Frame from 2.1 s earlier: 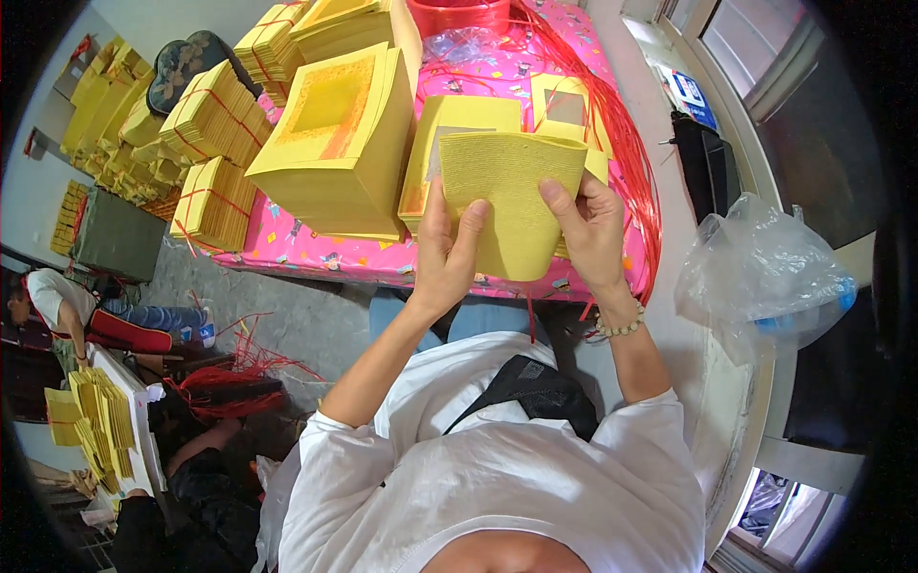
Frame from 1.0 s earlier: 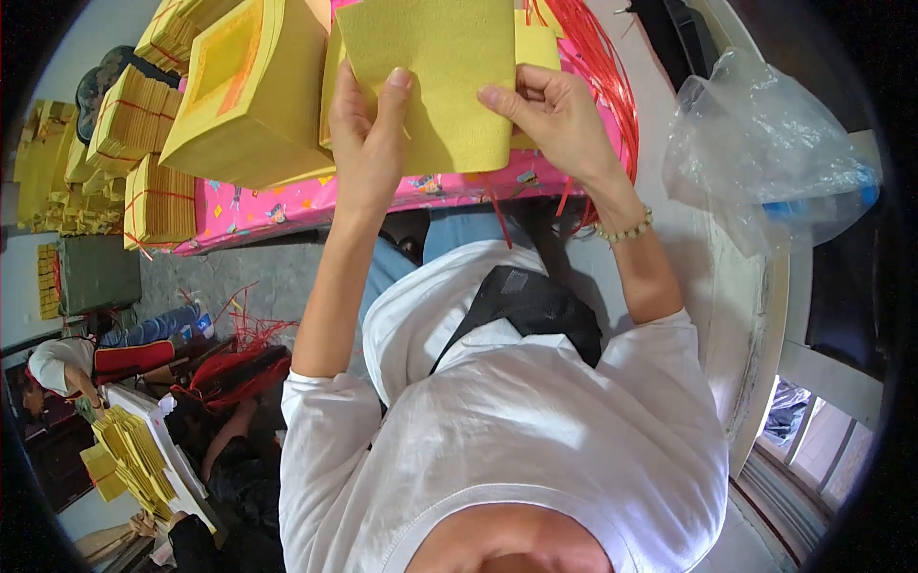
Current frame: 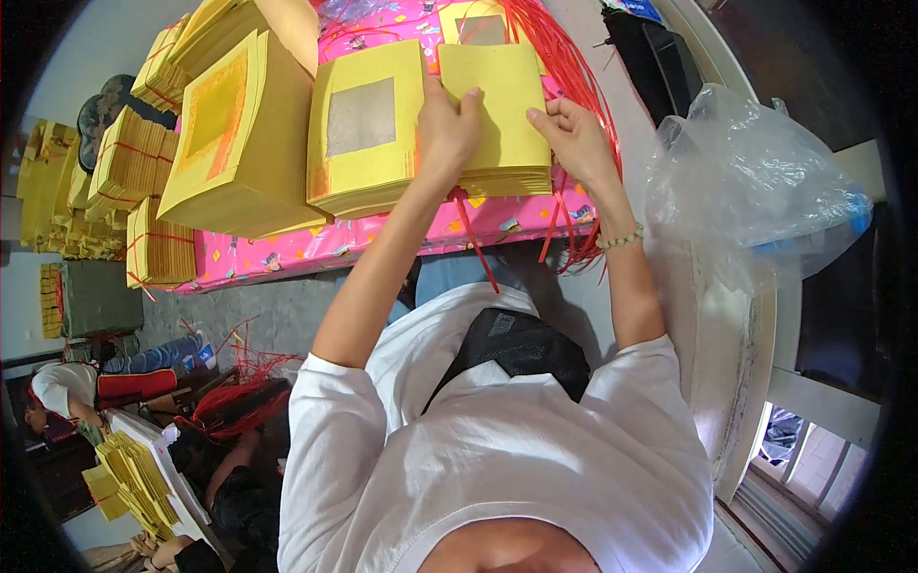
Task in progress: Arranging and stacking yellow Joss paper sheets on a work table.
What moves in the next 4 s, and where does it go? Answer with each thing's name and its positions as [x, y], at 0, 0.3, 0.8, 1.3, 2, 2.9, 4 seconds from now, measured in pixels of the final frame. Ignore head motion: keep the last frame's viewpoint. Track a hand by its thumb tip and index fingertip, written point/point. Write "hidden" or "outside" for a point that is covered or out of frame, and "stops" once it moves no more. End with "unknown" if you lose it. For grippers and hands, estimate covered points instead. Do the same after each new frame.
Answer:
yellow joss paper bunch with silver foil: [493, 105] [505, 123] [509, 128] [509, 132] [472, 123] stops
left hand: [474, 87]/[450, 81] [487, 111]/[463, 104] [490, 116]/[465, 108] [501, 128]/[472, 85] [382, 182]/[373, 143] [381, 174]/[381, 161] [343, 148]/[354, 125]
right hand: [529, 115]/[533, 121] [530, 129]/[542, 131] [529, 125]/[547, 107] [521, 128]/[528, 95] [481, 120]/[484, 85] [431, 151]/[436, 146] [402, 113]/[406, 96]

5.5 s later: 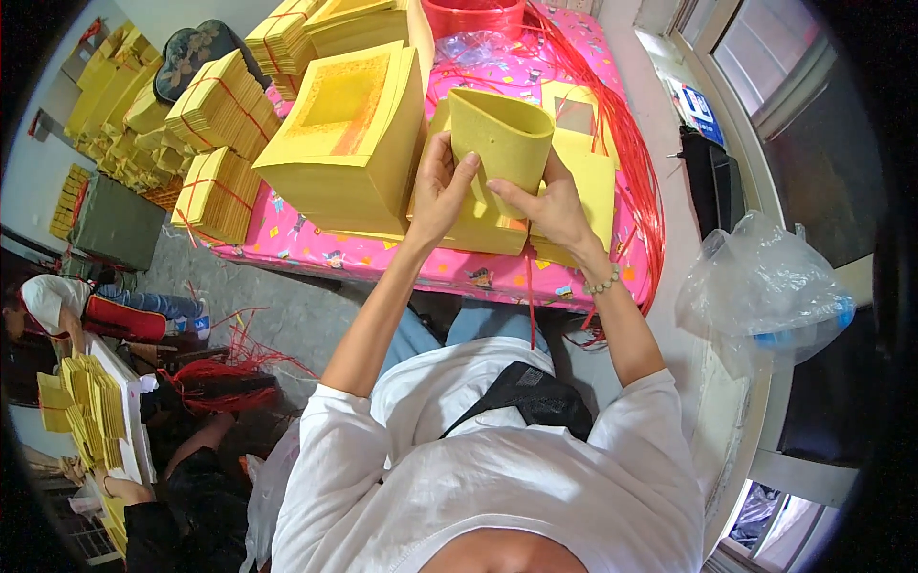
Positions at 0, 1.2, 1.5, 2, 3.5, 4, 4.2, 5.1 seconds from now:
yellow joss paper bunch with silver foil: [498, 150] [513, 163] [516, 164] [533, 180] [545, 196] [557, 181] [560, 168] [581, 190]
left hand: [477, 155]/[472, 134] [498, 146]/[500, 142] [502, 148]/[504, 132] [512, 173]/[503, 134] [529, 181]/[525, 147] [542, 160]/[541, 143] [547, 151]/[543, 138] [570, 174]/[550, 159]
right hand: [493, 187]/[511, 136] [523, 168]/[523, 146] [525, 168]/[530, 139] [561, 176]/[550, 152] [603, 149]/[590, 158] [594, 166]/[581, 165] [592, 168]/[582, 170] [596, 215]/[609, 210]

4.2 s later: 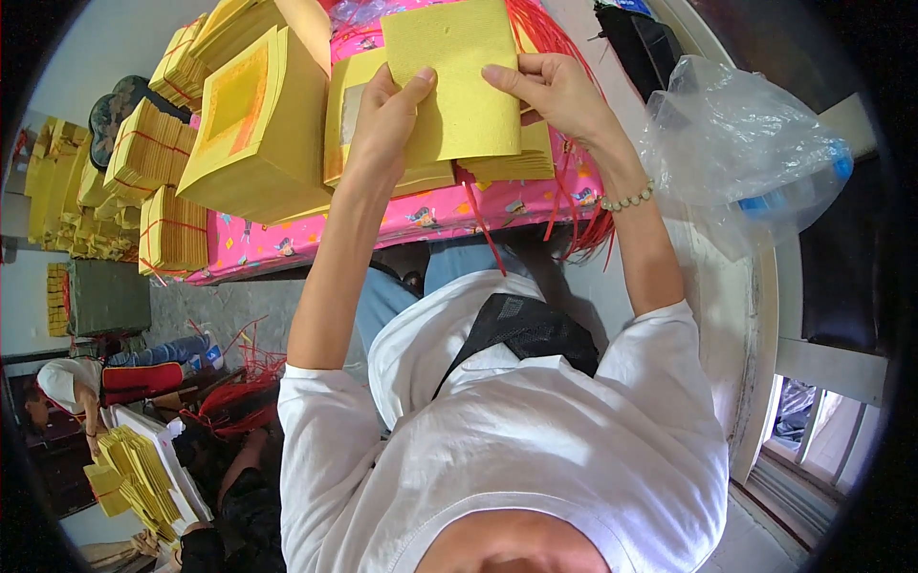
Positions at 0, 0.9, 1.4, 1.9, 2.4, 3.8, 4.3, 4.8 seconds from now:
yellow joss paper bunch with silver foil: [456, 80] [503, 99] [509, 110] [508, 119] [506, 104] stops
left hand: [436, 69]/[433, 58] [487, 87]/[462, 78] [496, 101]/[469, 93] [505, 130]/[493, 88] [505, 143]/[510, 116] [502, 139]/[508, 114] [513, 152]/[507, 114] [514, 164]/[509, 113]
right hand: [489, 68]/[487, 76] [528, 119]/[543, 111] [524, 99]/[537, 66] [521, 113]/[522, 83] [578, 128]/[571, 118] [562, 189]/[554, 166] stops

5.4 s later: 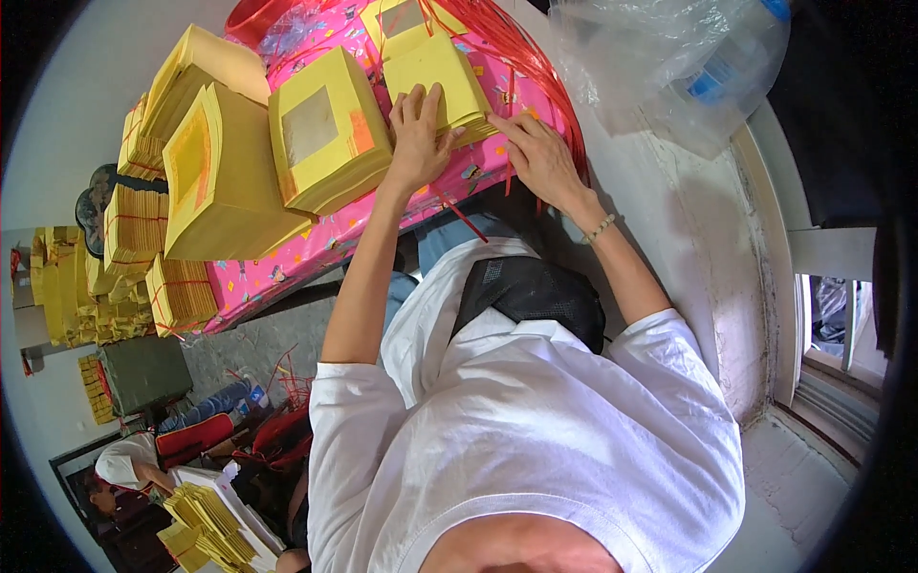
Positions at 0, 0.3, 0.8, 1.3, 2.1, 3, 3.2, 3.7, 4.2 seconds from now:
yellow joss paper bunch with silver foil: [310, 125] [310, 125] [310, 125] [310, 125] [311, 127] [300, 111] [302, 120] [308, 103] [316, 98]
left hand: [460, 129]/[437, 86] [459, 133]/[432, 86] [455, 175]/[434, 121] [344, 177]/[333, 158] [334, 162]/[334, 160] [279, 156]/[276, 141] [284, 152]/[272, 135] [267, 119]/[268, 99] [275, 107]/[289, 92]
right hand: [513, 145]/[495, 114] [507, 138]/[491, 109] [401, 98]/[392, 86] [381, 150]/[378, 134] [370, 127]/[380, 126] [327, 140]/[307, 54] [313, 149]/[296, 85] [299, 111]/[292, 79] [305, 97]/[304, 83]

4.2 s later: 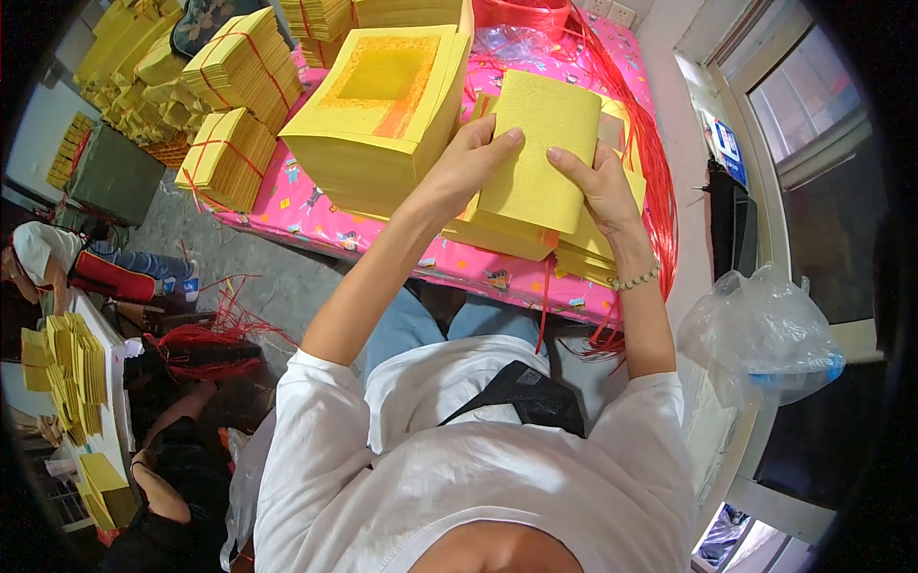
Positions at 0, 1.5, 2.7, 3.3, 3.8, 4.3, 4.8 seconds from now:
yellow joss paper bunch with silver foil: [539, 150] [601, 172] [617, 217] [613, 221] [611, 214] [613, 211] [556, 167]
left hand: [522, 130]/[529, 124] [575, 159]/[573, 135] [590, 207]/[582, 180] [596, 224]/[584, 186] [592, 204]/[576, 162] [598, 223]/[616, 178] [365, 158]/[349, 106]
right hand: [552, 153]/[547, 132] [634, 171]/[621, 173] [615, 240]/[635, 232] [610, 236]/[627, 205] [613, 223]/[625, 191] [622, 209]/[637, 174] [485, 109]/[476, 80]

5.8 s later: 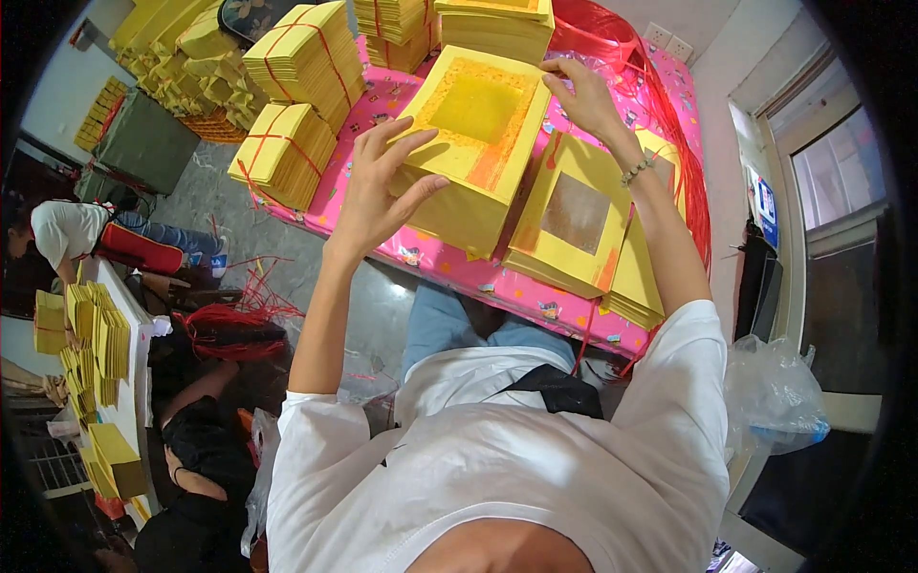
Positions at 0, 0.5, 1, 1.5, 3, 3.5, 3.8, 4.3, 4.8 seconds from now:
yellow joss paper bunch with gold and orange print: [475, 110] [475, 110] [475, 110] [475, 112] [484, 101] [527, 106] [581, 140] [599, 201] [600, 202]
left hand: [445, 186]/[432, 134] [446, 184]/[434, 137] [444, 183]/[438, 148] [436, 177]/[438, 156] [453, 149]/[452, 127] [471, 128]/[482, 108] [534, 159]/[525, 101] [577, 212]/[570, 173] [596, 185]/[596, 172]
right hand: [547, 77]/[546, 67] [542, 77]/[545, 67] [544, 77]/[548, 63] [500, 201]/[514, 179] [505, 147]/[517, 145] [545, 162]/[574, 84] [555, 213]/[577, 137] [584, 247]/[603, 203] [605, 229]/[606, 199]

